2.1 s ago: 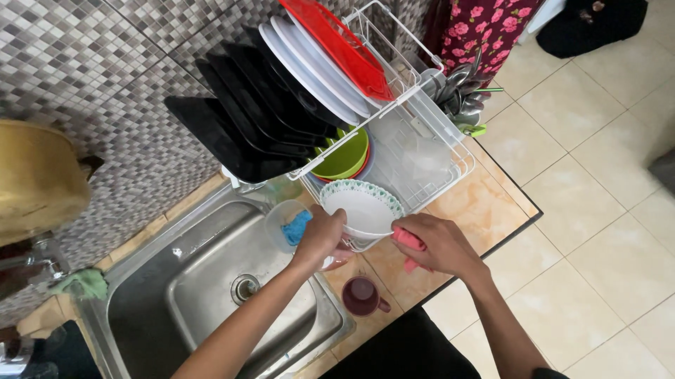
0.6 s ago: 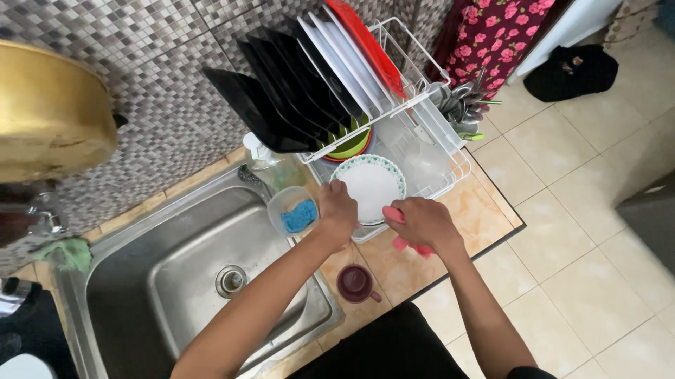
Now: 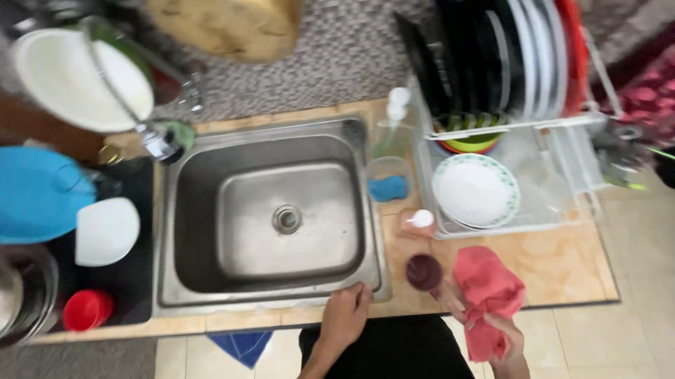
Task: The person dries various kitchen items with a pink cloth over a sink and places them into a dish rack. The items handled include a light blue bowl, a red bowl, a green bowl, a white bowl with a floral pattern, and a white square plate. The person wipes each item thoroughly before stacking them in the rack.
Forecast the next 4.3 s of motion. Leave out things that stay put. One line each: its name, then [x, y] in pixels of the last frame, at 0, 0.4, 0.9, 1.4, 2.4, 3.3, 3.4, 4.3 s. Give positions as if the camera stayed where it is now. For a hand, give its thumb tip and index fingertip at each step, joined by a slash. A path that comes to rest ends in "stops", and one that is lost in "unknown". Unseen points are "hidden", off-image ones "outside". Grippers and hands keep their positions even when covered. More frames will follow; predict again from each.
white square dish: [107, 232] [107, 232] [115, 219] [134, 221] [268, 254] [218, 260] [215, 263] [183, 255]
pink cloth: [486, 296] [362, 284] [329, 298] [309, 305] [246, 246] [235, 276] [240, 248] [228, 217]
left hand: [367, 287]/[366, 296] [256, 286]/[260, 292] [124, 234]/[130, 237] [136, 240]/[133, 239] [244, 254]/[262, 252] [206, 252]/[227, 245] [206, 249]/[218, 241] [184, 240]/[204, 233]
right hand: [488, 314]/[475, 270] [368, 268]/[350, 265] [334, 286]/[332, 273] [314, 292]/[315, 278] [256, 273]/[249, 250] [238, 284]/[232, 265] [245, 274]/[231, 256] [236, 242]/[223, 226]

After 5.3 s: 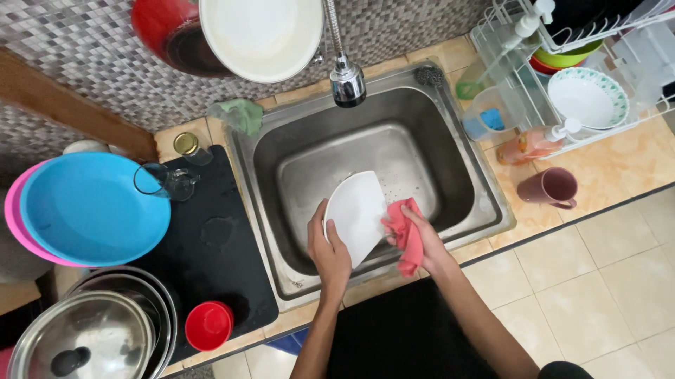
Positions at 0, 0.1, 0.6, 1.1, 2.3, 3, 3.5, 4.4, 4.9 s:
white square dish: [355, 218] [358, 214] [348, 219] [338, 220] [387, 220] [342, 216] [347, 230] [348, 231] [349, 237]
pink cloth: [406, 234] [403, 231] [415, 203] [413, 178] [418, 253] [419, 197] [412, 188] [416, 181] [404, 159]
left hand: [327, 222]/[322, 201] [332, 218]/[328, 197] [318, 228]/[313, 207] [308, 230]/[301, 208] [392, 260]/[359, 193] [302, 215]/[319, 207] [307, 228]/[319, 221] [309, 232]/[321, 225] [307, 238]/[321, 231]
right hand: [401, 205]/[391, 209] [406, 205]/[394, 207] [408, 180]/[408, 184] [405, 157]/[401, 162] [408, 211]/[392, 214] [415, 191]/[412, 183] [410, 176]/[406, 167] [416, 157]/[414, 165] [402, 161]/[400, 137]

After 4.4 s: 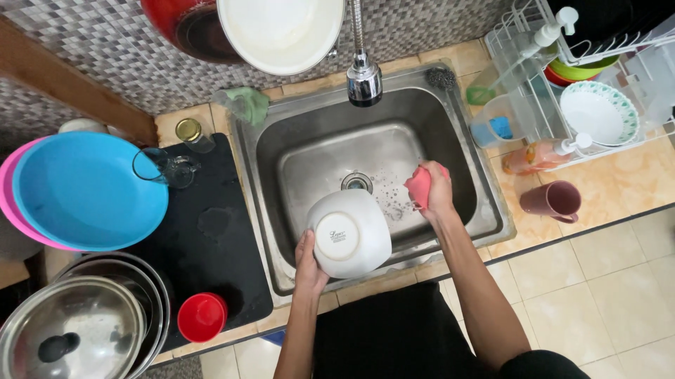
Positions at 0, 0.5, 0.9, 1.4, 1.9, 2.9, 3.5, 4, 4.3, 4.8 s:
white square dish: [349, 233] [350, 238] [353, 242] [354, 246] [347, 246] [366, 251] [368, 243] [376, 243] [398, 231] [409, 219]
pink cloth: [422, 186] [412, 164] [406, 181] [387, 184] [386, 182] [363, 206] [390, 251] [420, 221] [404, 262] [448, 234]
left hand: [310, 231]/[322, 225] [307, 237]/[322, 231] [315, 240]/[325, 236] [313, 243]/[325, 235] [307, 243]/[320, 235] [339, 239]/[346, 232] [335, 234]/[349, 229] [334, 238]/[349, 231] [354, 232]/[366, 225] [370, 232]/[381, 217]
right hand: [424, 162]/[421, 170] [410, 165]/[409, 140] [390, 177]/[393, 161] [384, 179]/[393, 183] [387, 179]/[393, 183] [354, 209]/[352, 199] [379, 259]/[378, 251] [415, 216]/[415, 202] [396, 289]/[388, 278] [441, 244]/[433, 234]

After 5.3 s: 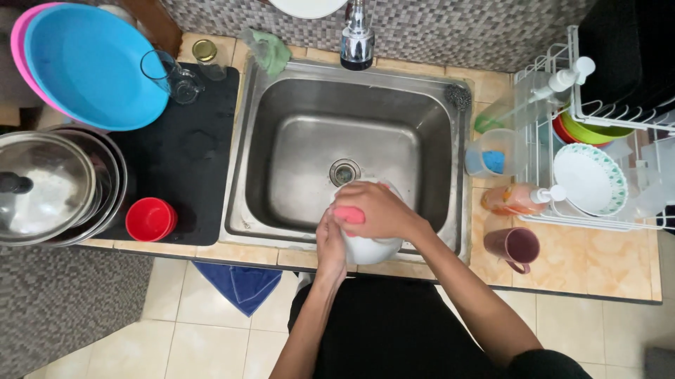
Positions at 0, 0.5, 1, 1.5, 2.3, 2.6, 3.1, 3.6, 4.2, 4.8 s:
white square dish: [369, 226] [350, 199] [343, 206] [322, 215] [307, 207] [311, 209] [306, 196] [301, 199] [314, 205] [344, 224]
pink cloth: [349, 215] [372, 212] [372, 206] [373, 200] [314, 183] [307, 216] [292, 196] [291, 227] [294, 180] [347, 244]
left hand: [331, 212]/[347, 206] [333, 202]/[330, 212] [355, 245]/[342, 213] [297, 203]/[310, 203] [282, 196]/[290, 192] [283, 199]/[290, 199] [279, 187]/[288, 181] [271, 189]/[278, 191] [283, 195]/[290, 196] [308, 219]/[317, 218]
right hand: [342, 224]/[337, 209] [378, 182]/[358, 189] [374, 191]/[358, 186] [389, 191]/[370, 193] [314, 200]/[302, 188] [297, 227]/[300, 212] [295, 199]/[288, 182] [280, 225]/[286, 214] [302, 195]/[290, 184] [348, 234]/[352, 229]

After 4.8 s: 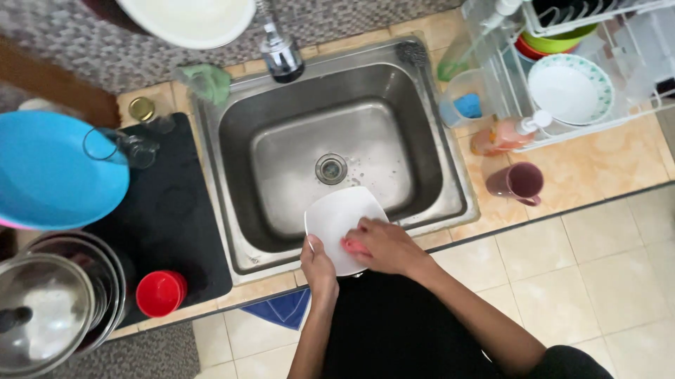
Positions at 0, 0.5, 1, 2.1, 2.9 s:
white square dish: [346, 228] [478, 196] [621, 95] [579, 97] [647, 67]
pink cloth: [355, 246] [557, 305] [638, 266] [612, 190] [532, 184]
left hand: [312, 235]/[321, 229] [415, 184]/[422, 185] [568, 102]/[565, 94] [529, 95]/[515, 100] [541, 179]/[528, 151]
right hand: [353, 237]/[355, 230] [569, 292]/[534, 286] [658, 257]/[629, 251] [628, 181]/[599, 176] [543, 159]/[512, 175]

